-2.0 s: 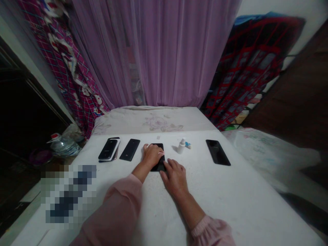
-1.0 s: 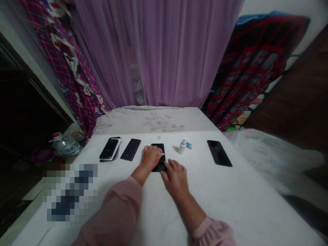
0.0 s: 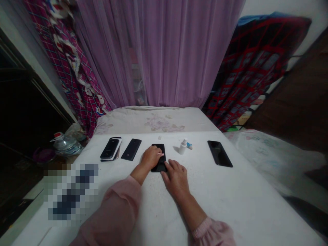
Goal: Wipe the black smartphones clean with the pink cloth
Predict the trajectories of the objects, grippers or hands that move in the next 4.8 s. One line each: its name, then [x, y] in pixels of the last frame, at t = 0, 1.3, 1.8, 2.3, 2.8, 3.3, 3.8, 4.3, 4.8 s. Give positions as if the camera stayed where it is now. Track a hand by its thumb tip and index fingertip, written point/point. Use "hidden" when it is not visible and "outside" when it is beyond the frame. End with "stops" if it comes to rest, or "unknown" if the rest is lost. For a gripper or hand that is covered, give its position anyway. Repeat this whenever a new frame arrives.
small pink cloth: [162, 154] [157, 162] [160, 155] [157, 163] [157, 155] [154, 164] [155, 157] [155, 167] [158, 168]
left hand: [163, 154]/[161, 155] [157, 161]/[158, 163] [160, 154]/[160, 156] [156, 162]/[158, 163] [155, 155]/[157, 155] [152, 162]/[155, 164] [153, 158]/[155, 159] [154, 167]/[158, 167] [156, 168]/[160, 169]

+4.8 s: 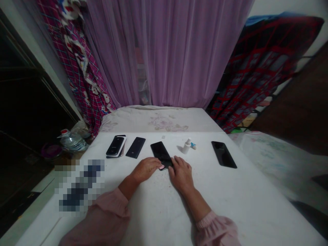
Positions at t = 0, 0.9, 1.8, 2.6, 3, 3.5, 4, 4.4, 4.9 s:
small pink cloth: [161, 167] [169, 161] [163, 150] [162, 155] [158, 152] [164, 164] [159, 155] [164, 164] [170, 165]
left hand: [159, 167]/[163, 168] [168, 160]/[169, 161] [163, 150]/[162, 152] [162, 153]/[161, 156] [158, 151]/[158, 154] [163, 163]/[163, 165] [158, 155]/[159, 156] [163, 163]/[165, 164] [168, 164]/[169, 165]

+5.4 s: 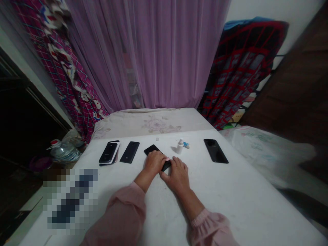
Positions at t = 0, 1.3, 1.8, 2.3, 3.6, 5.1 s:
black smartphone: [157, 157] [157, 158] [157, 158] [157, 158] [161, 163] [160, 162]
small pink cloth: [167, 159] [161, 158] [152, 149] [160, 167] [157, 165] [167, 168]
left hand: [167, 158]/[167, 159] [161, 158]/[160, 160] [152, 148]/[152, 150] [158, 166]/[160, 168] [156, 164]/[157, 166] [165, 168]/[166, 170]
right hand: [163, 171]/[169, 160] [163, 171]/[170, 160] [163, 171]/[170, 161] [166, 170]/[170, 157] [170, 174]/[171, 161] [170, 174]/[173, 162]

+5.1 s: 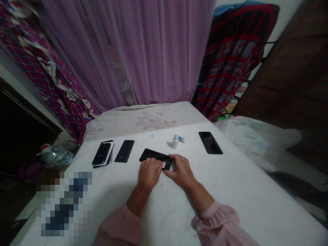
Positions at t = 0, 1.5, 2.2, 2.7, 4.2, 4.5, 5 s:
small pink cloth: [163, 165] [160, 162] [170, 159] [168, 167] [144, 158] [147, 156] [163, 158]
left hand: [161, 165]/[162, 166] [160, 161]/[160, 163] [169, 157]/[169, 159] [166, 166]/[167, 167] [141, 158]/[143, 159] [146, 155]/[147, 158] [163, 157]/[163, 159]

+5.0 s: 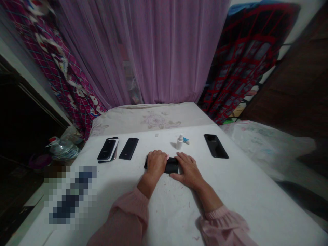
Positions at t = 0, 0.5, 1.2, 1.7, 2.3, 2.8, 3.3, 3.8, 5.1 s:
small pink cloth: [167, 158] [153, 156] [154, 168] [172, 171] [150, 165] [150, 153] [168, 156] [175, 163] [167, 161]
left hand: [166, 157]/[167, 159] [153, 155]/[152, 158] [151, 168]/[154, 169] [172, 170]/[171, 172] [149, 164]/[150, 165] [150, 153]/[150, 155] [167, 156]/[167, 158] [174, 163]/[174, 164] [167, 159]/[167, 162]

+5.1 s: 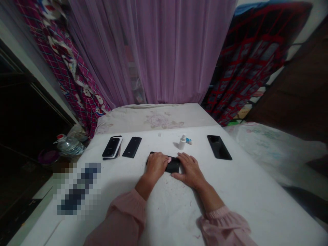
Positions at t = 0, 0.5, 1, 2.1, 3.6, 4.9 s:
small pink cloth: [169, 160] [162, 167] [155, 155] [164, 166] [162, 164] [161, 158]
left hand: [169, 159]/[169, 161] [161, 166]/[161, 168] [156, 154]/[155, 155] [160, 166]/[164, 168] [160, 165]/[162, 167] [160, 157]/[161, 160]
right hand: [173, 173]/[176, 157] [172, 174]/[175, 158] [172, 174]/[176, 157] [173, 174]/[174, 157] [174, 174]/[174, 158] [165, 169]/[166, 154]

